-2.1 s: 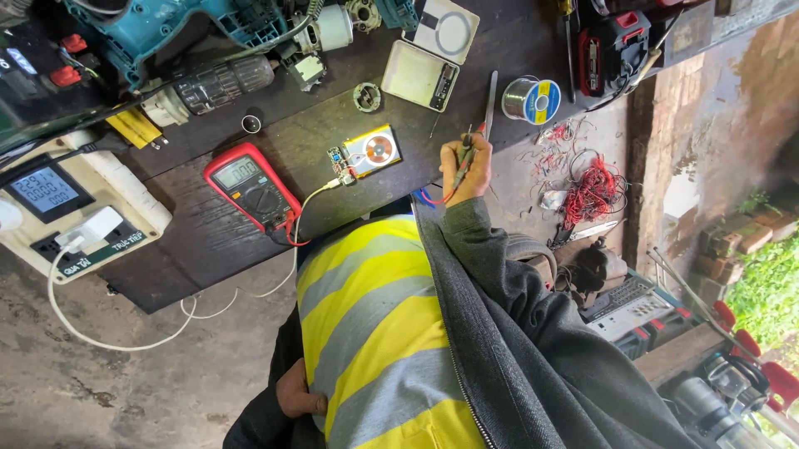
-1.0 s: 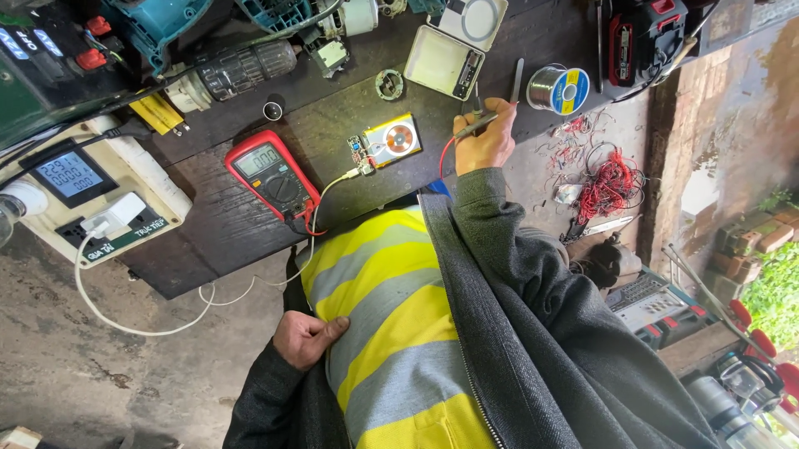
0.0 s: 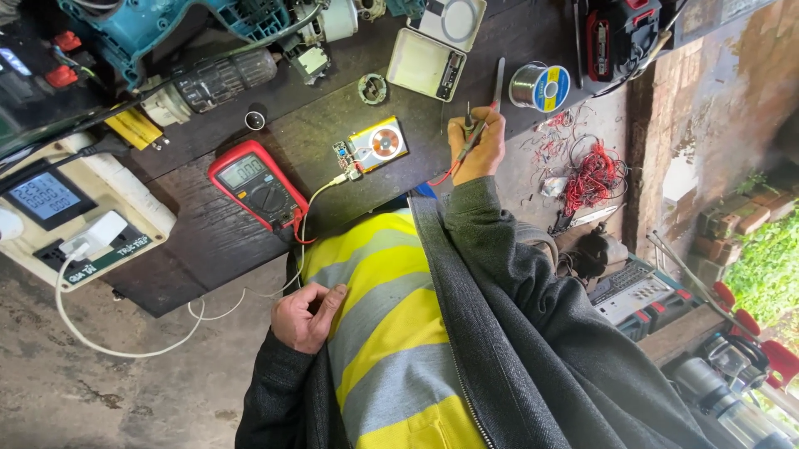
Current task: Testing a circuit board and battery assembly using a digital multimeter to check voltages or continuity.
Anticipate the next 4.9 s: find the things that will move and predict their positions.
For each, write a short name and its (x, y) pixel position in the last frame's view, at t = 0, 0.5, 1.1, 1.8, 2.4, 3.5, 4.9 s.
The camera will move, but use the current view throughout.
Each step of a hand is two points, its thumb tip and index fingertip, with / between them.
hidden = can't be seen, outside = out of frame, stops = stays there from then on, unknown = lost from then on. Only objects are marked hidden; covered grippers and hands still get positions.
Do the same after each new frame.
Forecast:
pair of multimeter test probes: (471, 136) (454, 125) (432, 171) (420, 184) (414, 196) (404, 216) (414, 208)
tiny thin wire piece: (442, 117) (422, 153) (394, 202) (375, 206) (370, 213) (369, 227) (370, 209)
left hand: (343, 287)/(334, 307) (352, 275)/(343, 291) (375, 232)/(373, 212) (373, 221)/(373, 220) (362, 225)/(363, 219) (362, 233)/(365, 227) (367, 219)/(367, 210)
right hand: (454, 127)/(473, 115) (442, 122)/(462, 107) (401, 181)/(421, 154) (383, 189)/(403, 163) (379, 207)/(397, 180) (374, 216)/(381, 210) (374, 205)/(399, 200)

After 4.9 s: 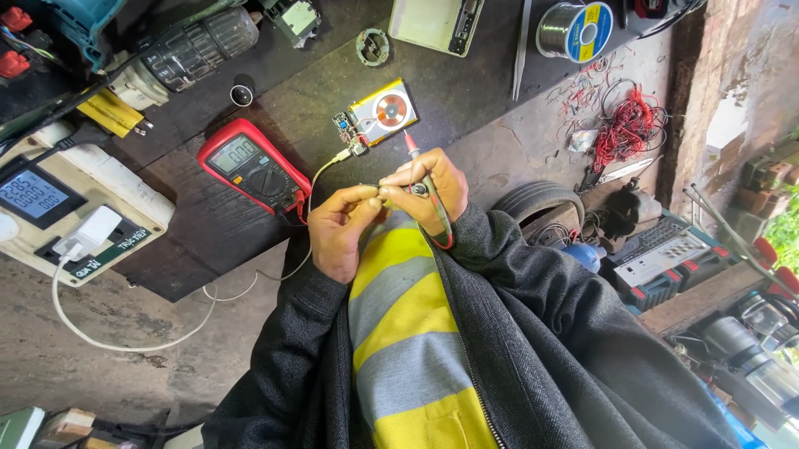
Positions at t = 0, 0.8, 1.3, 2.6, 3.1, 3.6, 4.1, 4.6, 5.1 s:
pair of multimeter test probes: (427, 188) (441, 163) (475, 134) (475, 140) (416, 180) (402, 176) (402, 171) (400, 166) (394, 163)
tiny thin wire piece: (378, 191) (360, 142) hidden hidden (370, 152) (366, 147) (362, 143) hidden hidden
left hand: (377, 200)/(376, 190) (356, 149)/(357, 153) (355, 123)/(355, 135) (352, 137)/(353, 145) (360, 145)/(360, 152) (360, 140)/(360, 146) (358, 139)/(358, 147) (348, 144)/(349, 143) (350, 152)/(343, 143)
right hand: (383, 187)/(411, 180) (406, 149)/(424, 152) (452, 115)/(470, 120) (450, 123)/(468, 126) (384, 161)/(402, 170) (376, 155)/(390, 163) (374, 145)/(393, 155) (372, 138)/(390, 152) (367, 140)/(389, 151)

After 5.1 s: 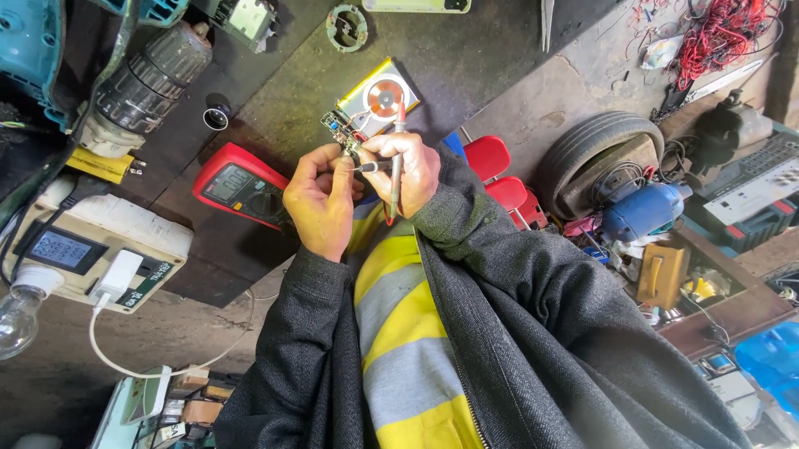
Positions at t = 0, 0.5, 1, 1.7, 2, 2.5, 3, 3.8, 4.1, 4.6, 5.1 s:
pair of multimeter test probes: (393, 170) (393, 170) (393, 170) (393, 170) (392, 171) (393, 170) (393, 170) (393, 169) (404, 178) (421, 185) (420, 191)
tiny thin wire piece: hidden hidden hidden hidden hidden hidden hidden hidden hidden (369, 181) (375, 199)
left hand: (346, 159)/(339, 149) (348, 159)/(339, 147) (349, 159)/(341, 148) (348, 159)/(340, 148) (348, 159)/(339, 148) (347, 158)/(338, 147) (348, 158)/(339, 147) (347, 159)/(339, 147) (347, 159)/(341, 149) (360, 172)/(361, 164) (374, 204)/(376, 206)
right hand: (360, 148)/(385, 158) (360, 151)/(382, 160) (360, 148)/(381, 159) (359, 147)/(382, 158) (359, 147)/(381, 158) (359, 150)/(380, 159) (359, 150)/(380, 158) (359, 151)/(381, 159) (368, 154)/(388, 168) (375, 184)/(406, 176) (376, 197)/(399, 182)

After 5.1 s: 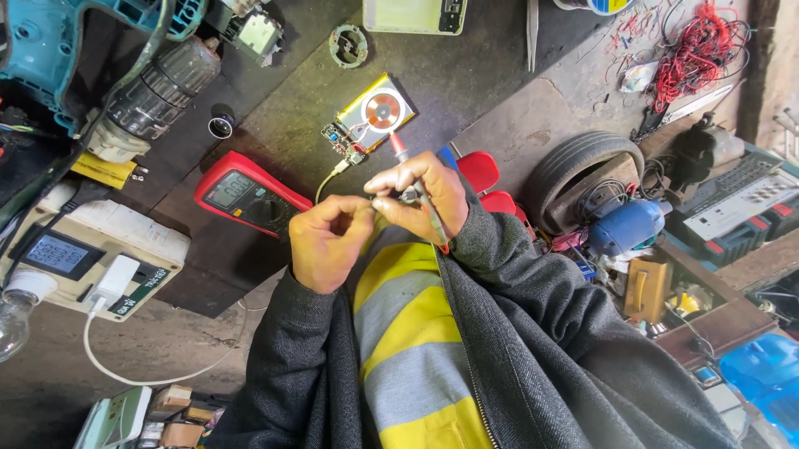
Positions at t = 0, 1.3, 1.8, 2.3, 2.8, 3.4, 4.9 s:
pair of multimeter test probes: (417, 196) (429, 215) (412, 233) (411, 235) (410, 250) (413, 253) (461, 188)
tiny thin wire piece: (373, 203) (370, 211) (375, 235) (368, 240) hidden hidden (258, 241)
left hand: (372, 210)/(374, 211) (376, 223)/(375, 214) (375, 241)/(375, 231) (363, 242)/(368, 237) (365, 244)/(370, 246) (373, 245)/(380, 249) (275, 253)/(273, 243)
right hand: (375, 202)/(396, 187) (382, 207)/(410, 210) (374, 231)/(390, 232) (372, 232)/(388, 235) (374, 229)/(387, 243) (383, 233)/(403, 243) (427, 176)/(435, 169)

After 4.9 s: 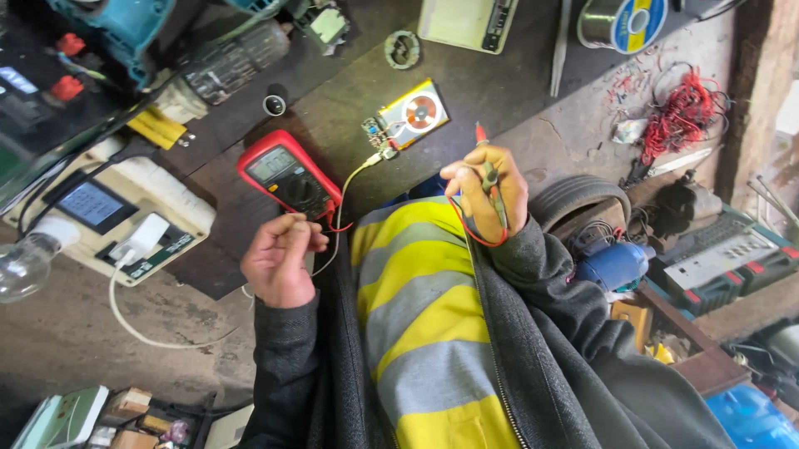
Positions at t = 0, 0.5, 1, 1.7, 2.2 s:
red digital multimeter: (290, 177) (290, 177) (276, 171) (473, 218) (563, 200)
pair of multimeter test probes: (491, 182) (354, 189) (309, 167) (504, 221) (584, 208)
white USB charger with cable: (145, 236) (145, 236) (145, 236) (145, 236) (144, 254)
left hand: (306, 226)/(304, 217) (278, 242)/(278, 237) (275, 257)/(274, 256) (151, 257)/(141, 260) (143, 238)/(141, 247)
right hand: (461, 167)/(468, 163) (317, 214)/(333, 163) (284, 211)/(284, 143) (466, 258)/(502, 177) (543, 210)/(597, 174)

